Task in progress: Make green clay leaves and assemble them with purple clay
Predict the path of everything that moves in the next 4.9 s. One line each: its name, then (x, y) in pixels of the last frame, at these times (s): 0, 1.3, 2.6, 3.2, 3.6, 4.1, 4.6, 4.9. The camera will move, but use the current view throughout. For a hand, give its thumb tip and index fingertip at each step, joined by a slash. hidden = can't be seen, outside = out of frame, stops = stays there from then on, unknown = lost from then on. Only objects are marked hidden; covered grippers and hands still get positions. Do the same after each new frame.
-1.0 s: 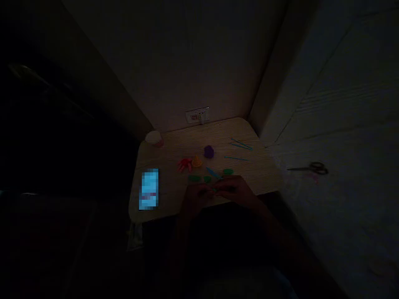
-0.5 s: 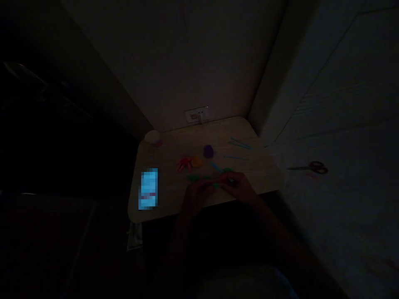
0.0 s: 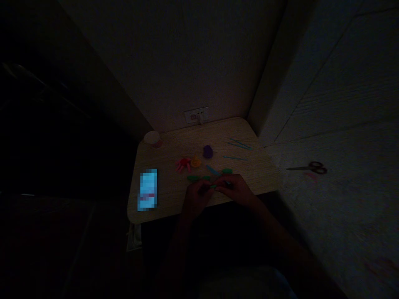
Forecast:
green clay leaf: (213, 187) (214, 188) (227, 167) (228, 164) stops
light blue plastic clay knife: (213, 171) (213, 171) (213, 171) (213, 171) (213, 171) (213, 171) (234, 137) (233, 141)
left hand: (213, 189)/(212, 188) (213, 189)/(212, 189) (216, 178)/(221, 174) (228, 180)/(232, 162) (232, 184)/(234, 162) (226, 181)/(229, 162) (233, 186)/(238, 170) (232, 185)/(238, 170)
right hand: (214, 189)/(213, 187) (213, 190)/(216, 189) (230, 169)/(226, 166) (234, 162)/(231, 162) (236, 159)/(232, 160) (236, 158)/(232, 161) (242, 154)/(234, 154) (240, 156)/(231, 156)

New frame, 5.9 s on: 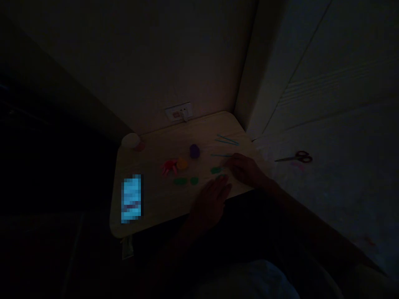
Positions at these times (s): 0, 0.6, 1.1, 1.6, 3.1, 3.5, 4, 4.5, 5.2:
light blue plastic clay knife: (223, 167) (229, 175) (227, 175) (230, 172) (229, 171) (228, 172) (229, 173) (229, 174) (228, 171)
left hand: (223, 204)/(233, 186) (215, 197)/(223, 176) (218, 197)/(224, 176) (214, 193)/(217, 174) (214, 194)/(219, 181) (214, 195)/(219, 182) (214, 194)/(220, 185) (215, 194)/(220, 184) (215, 195)/(221, 176)
right hand: (233, 166)/(224, 168) (235, 176)/(232, 177) (230, 176)/(230, 178) (235, 169)/(239, 172) (221, 168)/(229, 172) (221, 168)/(227, 172) (221, 170)/(229, 173) (221, 171)/(228, 174) (235, 170)/(236, 172)

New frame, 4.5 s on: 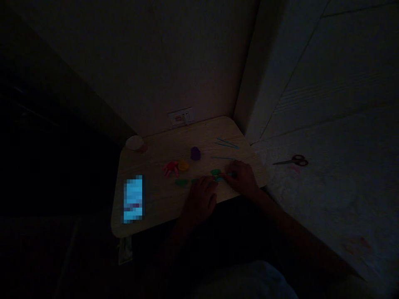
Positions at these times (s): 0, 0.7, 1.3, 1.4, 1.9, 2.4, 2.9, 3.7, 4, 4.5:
green clay leaf: (218, 179) (220, 178) (220, 179) (220, 179) (225, 189) hidden hidden hidden (223, 181) (223, 179)
left hand: (215, 194)/(220, 184) (215, 195)/(221, 177) (216, 195)/(223, 180) (216, 195)/(223, 181) (217, 201)/(227, 187) (219, 205)/(230, 190) (222, 203)/(228, 184) (220, 203)/(227, 184) stops
right hand: (221, 173)/(227, 176) (234, 171)/(235, 174) (231, 177)/(224, 176) (232, 177)/(224, 176) (229, 172)/(223, 173) (236, 173)/(232, 172) (236, 182)/(235, 183) (238, 175)/(237, 179) (233, 175)/(236, 182) (233, 174)/(234, 180)

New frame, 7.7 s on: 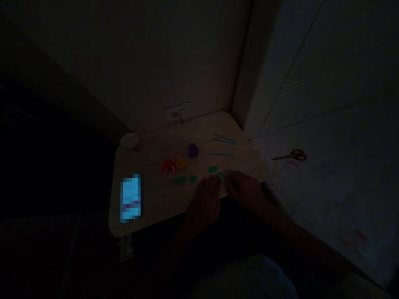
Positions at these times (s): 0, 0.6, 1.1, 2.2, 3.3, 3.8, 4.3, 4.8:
light blue plastic clay knife: (223, 176) (225, 173) (226, 173) (223, 174) (225, 178) (226, 193) (227, 191) (225, 189)
right hand: (228, 181)/(228, 183) (235, 173)/(233, 176) (235, 172)/(234, 177) (224, 179)/(222, 176) (227, 178)/(222, 175) (233, 191)/(219, 177) (233, 189)/(220, 175) (231, 187)/(216, 175)

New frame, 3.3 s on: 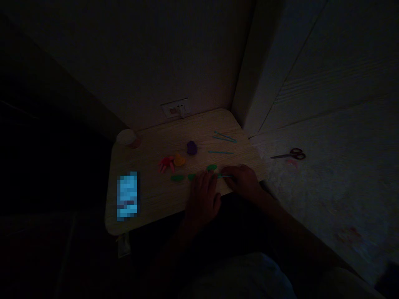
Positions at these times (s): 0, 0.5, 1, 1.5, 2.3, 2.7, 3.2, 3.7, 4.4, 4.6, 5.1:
light blue plastic clay knife: (224, 176) (224, 192) (226, 189) (224, 187) (221, 168) (218, 170) (219, 171) (219, 167) (229, 165) (224, 171) (220, 174)
left hand: (217, 194)/(218, 176) (217, 195)/(218, 176) (218, 195)/(216, 175) (213, 195)/(220, 183) (215, 201)/(225, 187) (228, 203)/(229, 183) (224, 200)/(227, 184) (222, 202)/(228, 185) (208, 192)/(211, 181) (209, 186)/(213, 181) (211, 180)/(216, 178)
right hand: (226, 176)/(221, 173) (232, 190)/(218, 175) (232, 188)/(219, 173) (230, 186)/(215, 174) (225, 170)/(225, 171) (221, 170)/(218, 172) (224, 171)/(218, 175) (225, 167)/(219, 168) (223, 171)/(223, 164) (221, 173)/(217, 170) (221, 175)/(214, 172)

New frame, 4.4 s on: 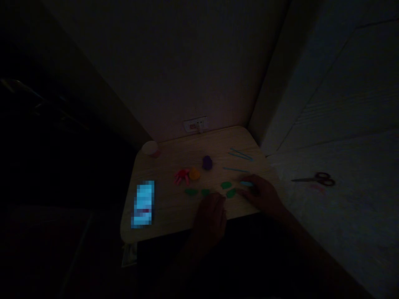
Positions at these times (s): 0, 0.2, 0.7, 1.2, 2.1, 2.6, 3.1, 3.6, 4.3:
light blue plastic clay knife: (246, 184) (240, 189) (236, 192) (237, 190) (246, 179) (239, 182) (237, 182) (246, 185) (241, 196)
left hand: (223, 210)/(227, 198) (225, 203)/(228, 198) (227, 197)/(231, 195) (227, 194)/(227, 195) (214, 203)/(223, 199) (219, 204)/(233, 193) (225, 207)/(238, 194) (224, 209)/(234, 195) (225, 210)/(235, 200)
right hand: (239, 189)/(240, 181) (237, 191)/(233, 186) (237, 192)/(230, 188) (238, 192)/(232, 189) (244, 182)/(241, 183) (245, 180)/(242, 184) (245, 181)/(241, 185) (255, 189)/(248, 186) (244, 202)/(243, 205)

